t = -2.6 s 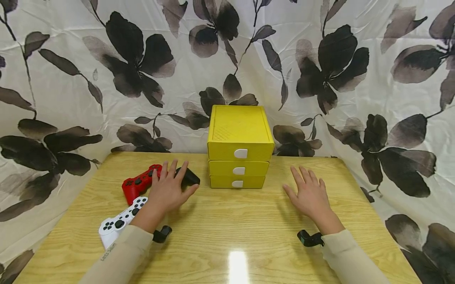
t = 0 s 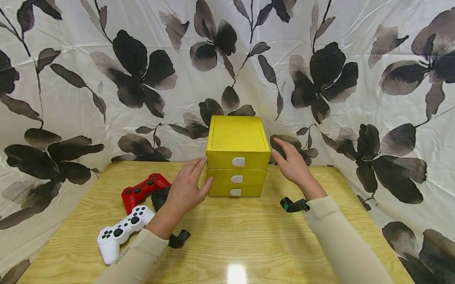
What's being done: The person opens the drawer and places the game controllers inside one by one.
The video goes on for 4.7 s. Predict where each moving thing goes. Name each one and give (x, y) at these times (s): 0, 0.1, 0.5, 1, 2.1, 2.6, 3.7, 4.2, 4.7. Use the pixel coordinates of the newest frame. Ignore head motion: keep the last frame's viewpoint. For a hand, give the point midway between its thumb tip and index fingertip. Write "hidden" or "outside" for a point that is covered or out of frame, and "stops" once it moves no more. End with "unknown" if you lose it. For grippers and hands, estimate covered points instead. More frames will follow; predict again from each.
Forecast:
left hand: (204, 167) (205, 167) (209, 166) (214, 165) (226, 162) (230, 161) stops

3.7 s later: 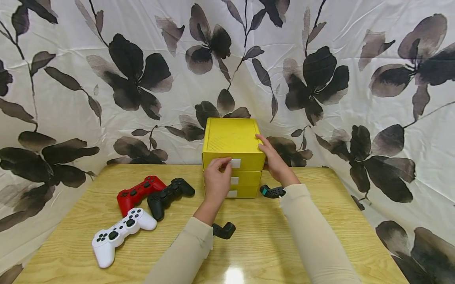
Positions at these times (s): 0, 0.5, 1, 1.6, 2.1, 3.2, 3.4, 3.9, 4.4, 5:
yellow drawer with white pull tab: (234, 161) (234, 161) (234, 162) (234, 166) (234, 170) (235, 178) (235, 180) (235, 183) stops
left hand: (225, 160) (225, 160) (225, 161) (225, 166) (225, 170) (225, 181) (225, 184) (225, 188) (217, 193) (183, 196)

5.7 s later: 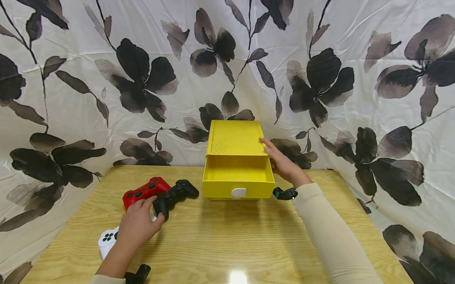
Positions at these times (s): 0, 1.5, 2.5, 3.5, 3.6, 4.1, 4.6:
white game controller: (126, 230) (130, 228) (131, 228) (134, 214) (134, 212) (139, 201) (145, 192)
left hand: (153, 205) (135, 220) (132, 219) (135, 204) (136, 201) (142, 192) (148, 184)

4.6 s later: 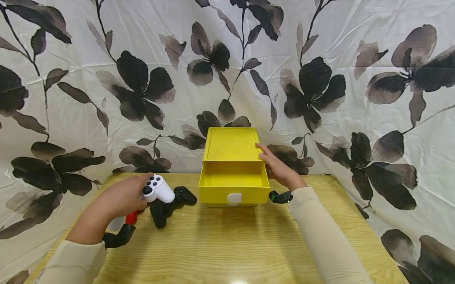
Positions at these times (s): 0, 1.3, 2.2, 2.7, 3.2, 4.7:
white game controller: (141, 197) (153, 179) (175, 168) (185, 162) (197, 161) (230, 161)
left hand: (146, 190) (156, 173) (177, 162) (186, 157) (198, 155) (233, 156)

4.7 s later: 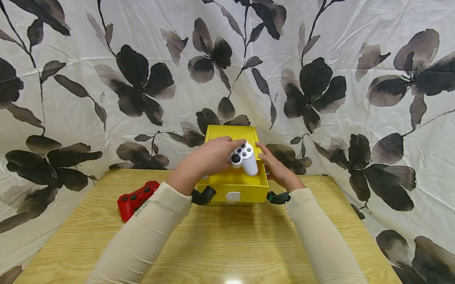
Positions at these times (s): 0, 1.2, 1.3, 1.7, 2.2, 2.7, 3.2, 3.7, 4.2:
white game controller: (230, 159) (233, 171) (233, 171) (232, 172) (234, 175) (233, 176) stops
left hand: (232, 154) (235, 167) (236, 169) (237, 171) (238, 174) (237, 177) (236, 176) (233, 175) (230, 173)

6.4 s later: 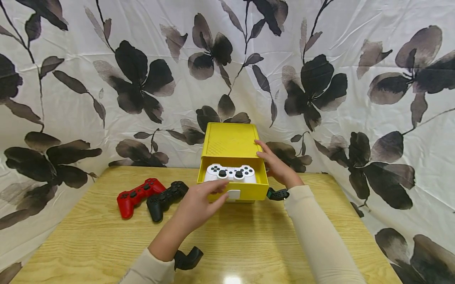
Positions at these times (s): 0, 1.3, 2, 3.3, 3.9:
yellow drawer with white pull tab: (233, 188) (233, 187) (233, 187) (233, 175) (233, 170)
left hand: (223, 188) (225, 191) (226, 190) (226, 176) (225, 171)

